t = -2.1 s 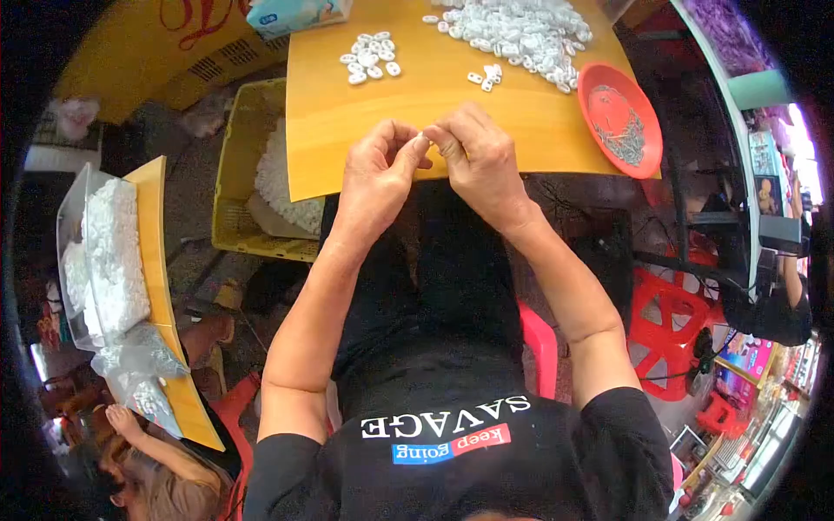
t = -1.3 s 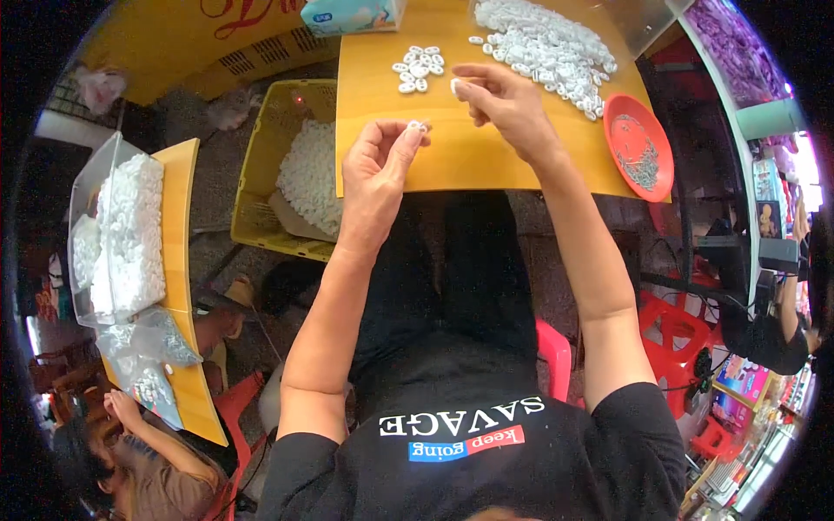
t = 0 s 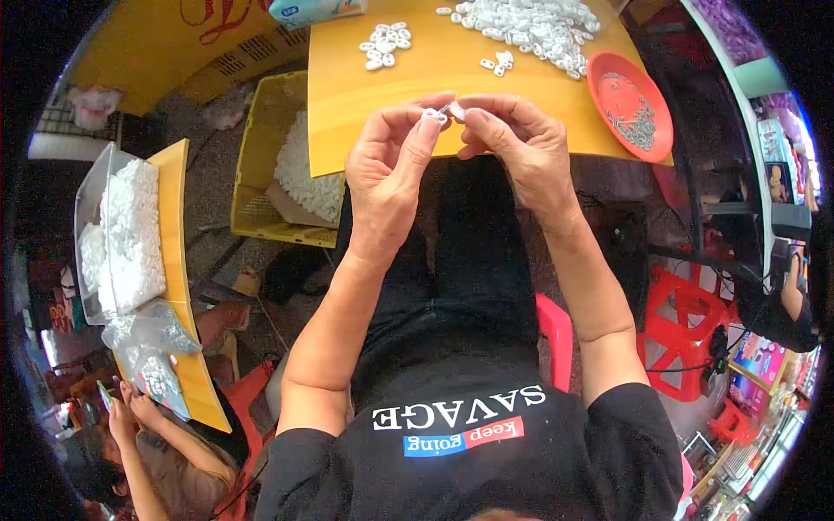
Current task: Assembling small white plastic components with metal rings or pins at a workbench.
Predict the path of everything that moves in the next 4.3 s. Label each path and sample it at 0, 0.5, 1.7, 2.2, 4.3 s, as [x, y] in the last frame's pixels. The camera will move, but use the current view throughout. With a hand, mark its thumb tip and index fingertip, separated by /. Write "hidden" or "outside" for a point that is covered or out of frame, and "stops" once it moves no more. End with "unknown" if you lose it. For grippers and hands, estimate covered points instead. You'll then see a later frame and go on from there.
small white plastic insert: [434, 117] [453, 128] [454, 127] [456, 129] [436, 130]
white oval plastic shell: [456, 111] [474, 114] [476, 113] [479, 111] [441, 123]
left hand: [430, 123]/[434, 114] [450, 132]/[451, 129] [456, 131]/[454, 131] [455, 134]/[453, 133] [436, 134]/[431, 139]
right hand: [473, 115]/[462, 100] [491, 123]/[480, 102] [490, 124]/[485, 102] [492, 124]/[487, 102] [453, 132]/[447, 116]

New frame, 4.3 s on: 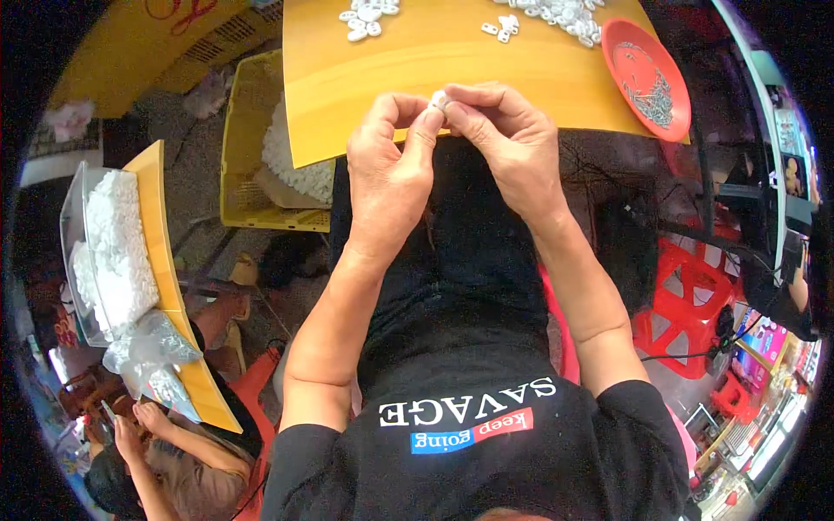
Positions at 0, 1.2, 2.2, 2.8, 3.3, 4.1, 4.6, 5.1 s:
white oval plastic shell: [440, 98] [388, 109] hidden hidden hidden hidden hidden hidden
small white plastic insert: [490, 29] [490, 29] [443, 40] [467, 74] [460, 75] [476, 84] [474, 70] [460, 72]
left hand: [436, 111]/[430, 115] [383, 114]/[414, 103] [383, 91]/[383, 67] [467, 93]/[460, 71] [449, 84]/[445, 75] [472, 94]/[473, 84] [471, 75]/[469, 72] [457, 77]/[458, 73]
right hand: [456, 108]/[447, 90] [412, 113]/[408, 67] [452, 43]/[457, 45] [492, 73]/[474, 86] [494, 70]/[476, 83] [504, 95]/[498, 81] [653, 78]/[649, 70] [637, 84]/[638, 83]

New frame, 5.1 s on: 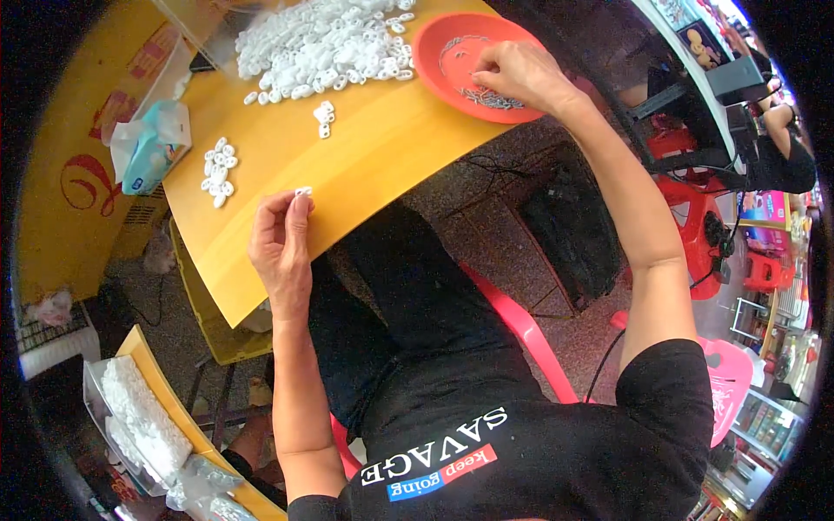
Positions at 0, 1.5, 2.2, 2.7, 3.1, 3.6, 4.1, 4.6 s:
small white plastic insert: [304, 191] [268, 275] [277, 275] [289, 261] [281, 282] [270, 268] [233, 299] [226, 302]
left hand: [300, 201]/[302, 194] [297, 248]/[299, 243] [305, 248]/[306, 245] [314, 241]/[314, 236] [303, 254]/[309, 247] [285, 249]/[291, 250] [248, 279]/[255, 277] [245, 277]/[246, 269]
right hand: [483, 76]/[487, 71] [301, 222]/[301, 226] [305, 227]/[310, 226] [312, 229]/[319, 228] [308, 240]/[319, 231] [291, 227]/[298, 224] [226, 187]/[225, 179] [239, 210]/[242, 197]

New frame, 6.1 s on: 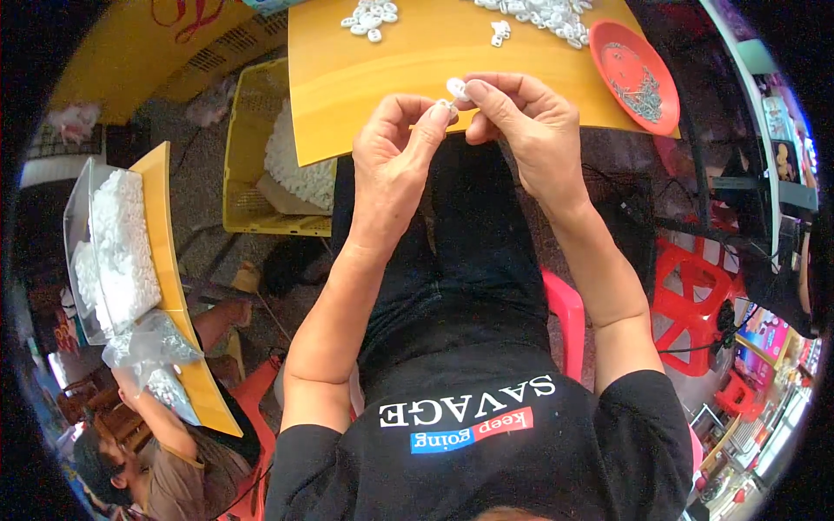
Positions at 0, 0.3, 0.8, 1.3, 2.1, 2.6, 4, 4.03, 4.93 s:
white oval plastic shell: [457, 89] [458, 87] [453, 89] [438, 93] [400, 110] hidden hidden hidden hidden
left hand: [444, 109]/[443, 112] [442, 106]/[441, 106] [444, 103]/[442, 110] [436, 102]/[436, 110] [408, 116]/[423, 103] [273, 99]/[246, 83] [431, 90]/[429, 67] [431, 89]/[429, 67] [423, 87]/[425, 71]
right hand: [478, 88]/[467, 81] [474, 91]/[469, 78] [470, 92]/[463, 79] [453, 102]/[448, 94] [424, 109]/[431, 61] [684, 420]/[588, 354] [492, 38]/[503, 39] [490, 38]/[499, 39] [465, 26]/[467, 22]

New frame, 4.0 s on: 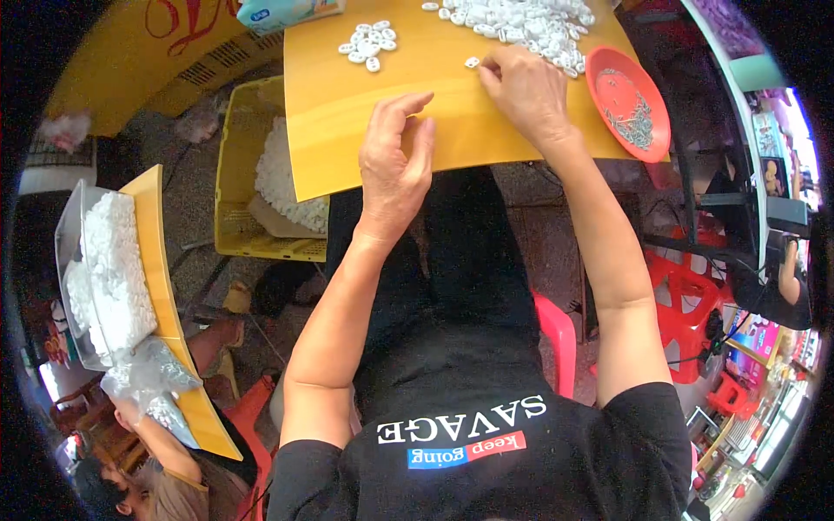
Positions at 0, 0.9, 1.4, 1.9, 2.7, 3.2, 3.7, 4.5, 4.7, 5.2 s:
small white plastic insert: [472, 63] [472, 63] [433, 75] [420, 117] [467, 105] [472, 107] [474, 107] stops
right hand: [486, 67]/[495, 68] [462, 54]/[464, 49] [442, 69]/[445, 64] [427, 100]/[428, 110] [626, 94]/[628, 90] [615, 99]/[615, 96] [616, 101]/[615, 95] [616, 100]/[616, 94] [612, 99]/[611, 93] [595, 85]/[593, 75]

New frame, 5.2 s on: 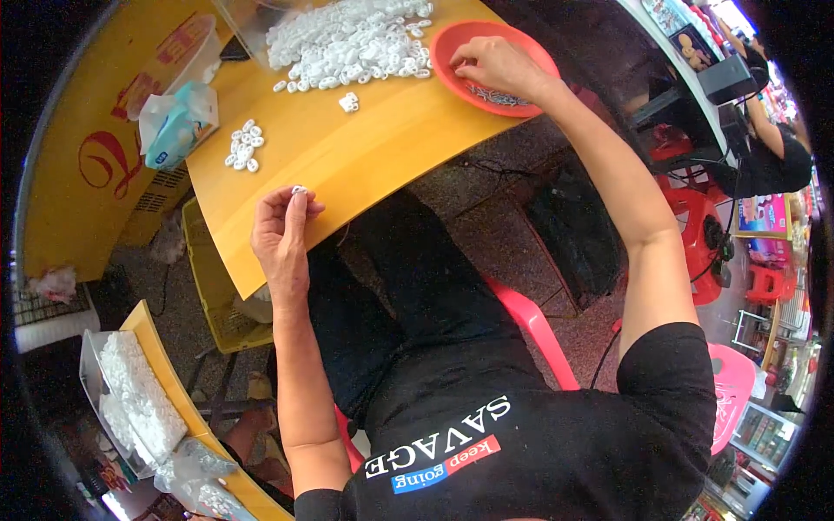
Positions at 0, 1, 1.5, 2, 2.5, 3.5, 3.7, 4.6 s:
tiny metal spring: hidden hidden hidden hidden hidden [290, 181] [292, 182] [295, 198]
right hand: [462, 68]/[458, 60] [456, 69]/[459, 61] [483, 55]/[483, 44] [464, 69]/[465, 63] [413, 80]/[402, 73] [293, 163]/[291, 177] [295, 165]/[294, 178] [293, 181]/[298, 190]

